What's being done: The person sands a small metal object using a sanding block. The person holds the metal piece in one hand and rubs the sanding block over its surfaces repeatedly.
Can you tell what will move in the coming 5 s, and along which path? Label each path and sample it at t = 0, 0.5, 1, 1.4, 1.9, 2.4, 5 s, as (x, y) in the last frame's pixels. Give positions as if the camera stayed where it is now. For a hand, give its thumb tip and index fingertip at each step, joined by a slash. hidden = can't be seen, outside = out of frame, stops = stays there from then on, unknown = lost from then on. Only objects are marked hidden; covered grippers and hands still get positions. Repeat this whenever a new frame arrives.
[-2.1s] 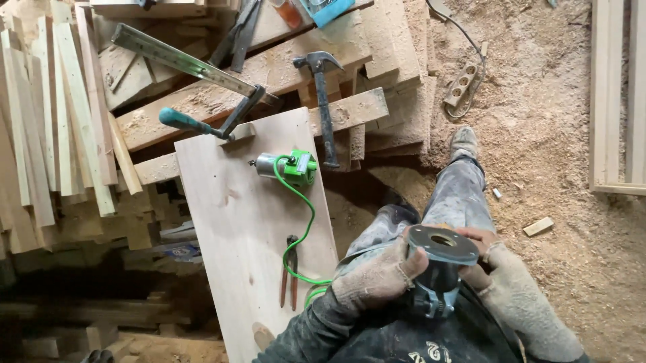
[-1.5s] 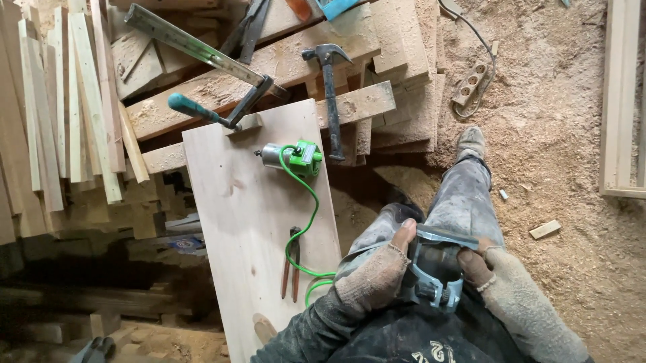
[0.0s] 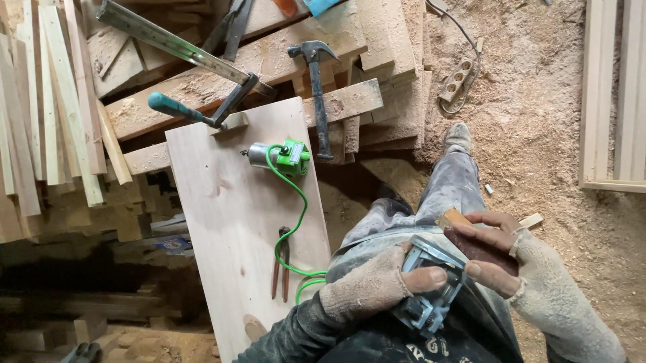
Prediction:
blue-grey metal router base: (429, 285) (420, 274) (395, 272) (392, 284) (395, 287) (384, 263) hidden
wooden sanding block with brown sandpaper: (476, 243) (469, 220) (459, 288) (464, 274) (466, 265) (454, 266) (484, 211)
left hand: (445, 271)/(464, 237) (420, 258)/(419, 229) (366, 236)/(391, 235) (390, 276)/(397, 247) (388, 280)/(396, 249) (384, 253)/(385, 227) unknown
right hand: (468, 266)/(459, 229) (478, 237)/(468, 207) (465, 307)/(443, 270) (471, 295)/(458, 263) (470, 272)/(457, 239) (452, 265)/(452, 232) (519, 200)/(588, 132)

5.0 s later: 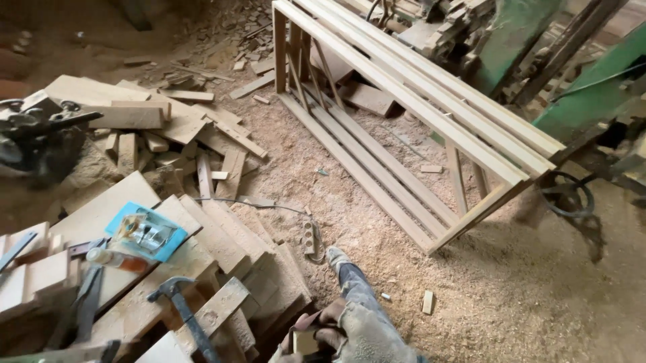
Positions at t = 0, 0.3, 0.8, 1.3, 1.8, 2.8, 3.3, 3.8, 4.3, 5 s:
wooden sanding block with brown sandpaper: (306, 340) (311, 351) outside outside outside outside outside outside outside outside
right hand: (315, 319)/(323, 261) (314, 362)/(315, 341) outside outside outside outside outside outside outside outside

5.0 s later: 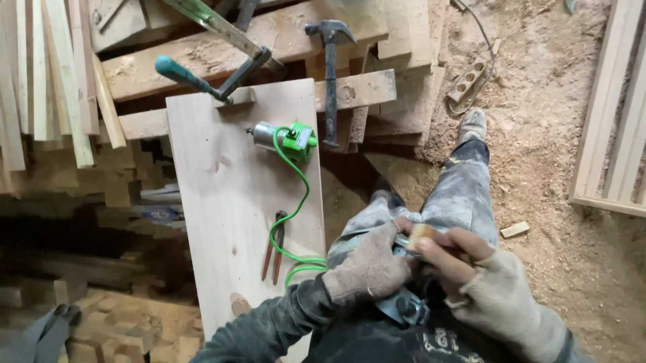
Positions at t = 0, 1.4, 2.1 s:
blue-grey metal router base: (406, 287) (395, 286) (393, 288)
wooden sanding block with brown sandpaper: (432, 247) (454, 253) (453, 258)
left hand: (416, 256)/(418, 239) (398, 240)/(408, 245) (403, 265)/(395, 250)
right hand: (438, 271)/(425, 250) (453, 269)/(455, 237) (450, 273)/(449, 240)

